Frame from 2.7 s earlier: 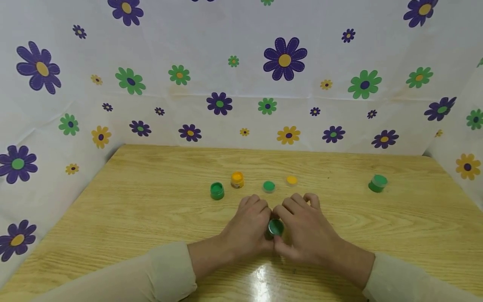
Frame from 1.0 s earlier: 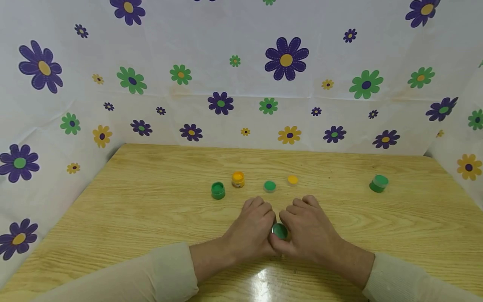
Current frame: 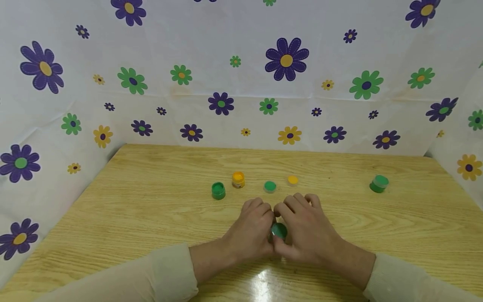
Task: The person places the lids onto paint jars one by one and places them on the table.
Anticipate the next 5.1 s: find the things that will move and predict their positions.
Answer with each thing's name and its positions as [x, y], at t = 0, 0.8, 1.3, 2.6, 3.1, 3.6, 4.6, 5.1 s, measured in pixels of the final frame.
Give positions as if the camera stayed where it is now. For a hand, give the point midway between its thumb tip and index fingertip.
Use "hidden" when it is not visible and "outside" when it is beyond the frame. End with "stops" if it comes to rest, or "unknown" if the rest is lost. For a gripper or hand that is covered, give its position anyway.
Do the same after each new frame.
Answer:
right hand: [265, 222] [269, 224] [270, 225] [273, 224] [271, 224] [270, 223] [273, 225] [274, 226]

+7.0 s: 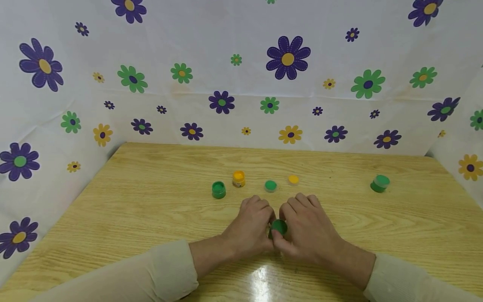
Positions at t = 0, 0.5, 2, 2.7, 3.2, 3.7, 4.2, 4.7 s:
dark green paint jar: [274, 233] hidden [306, 222] [331, 219] [353, 215] [370, 211] [388, 207] [399, 205]
dark green jar lid: [279, 226] [280, 228] [308, 218] [334, 214] [357, 209] [375, 205] [394, 200] [405, 198]
left hand: [267, 228] [268, 229] [248, 217] [224, 209] [210, 206] [202, 200] [206, 193] [212, 193]
right hand: [270, 221] [272, 223] [295, 216] [320, 211] [340, 207] [357, 206] [377, 201] [387, 202]

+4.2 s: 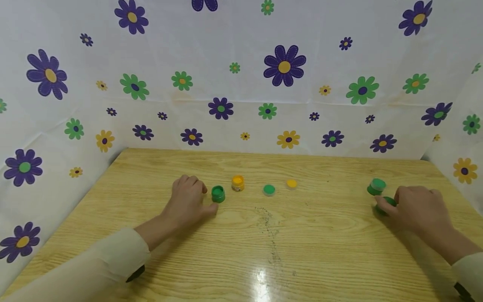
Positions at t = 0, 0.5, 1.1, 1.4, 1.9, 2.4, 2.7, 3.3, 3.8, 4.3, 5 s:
dark green paint jar: [383, 209] [394, 207] stops
dark green jar lid: [388, 202] [399, 200] stops
green paint jar: [217, 194] [218, 193] [215, 195] [211, 198] [196, 199] [186, 203] [182, 206] [189, 207] [216, 206] [242, 209] [267, 230]
light green jar lid: [269, 190] [269, 190] [269, 190] [269, 190] [269, 190] [269, 190] [268, 189] [273, 190] [290, 193] [304, 200] [299, 219]
left hand: [205, 197] [212, 196] [210, 197] [206, 199] [192, 201] [183, 205] [179, 207] [186, 208] [210, 206] [236, 211] [257, 229]
right hand: [373, 204] [383, 204] [362, 190] [332, 188] [291, 192] [266, 187] [263, 190] [265, 190] [281, 191] [294, 197] [288, 216]

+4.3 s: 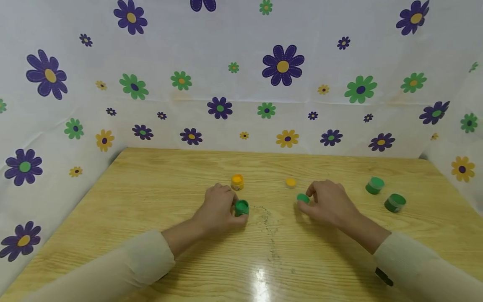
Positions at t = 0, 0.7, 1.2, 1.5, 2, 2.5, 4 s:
green paint jar: [241, 208] [266, 229] [277, 241] [274, 231] [276, 233] [277, 240] [274, 241]
light green jar lid: [303, 199] [298, 218] [292, 218] [288, 224] [286, 230] [284, 236] [280, 236]
left hand: [235, 210] [256, 228] [267, 242] [264, 231] [265, 233] [268, 237] [264, 235]
right hand: [293, 196] [286, 215] [281, 218] [279, 221] [278, 225] [277, 230] [272, 231]

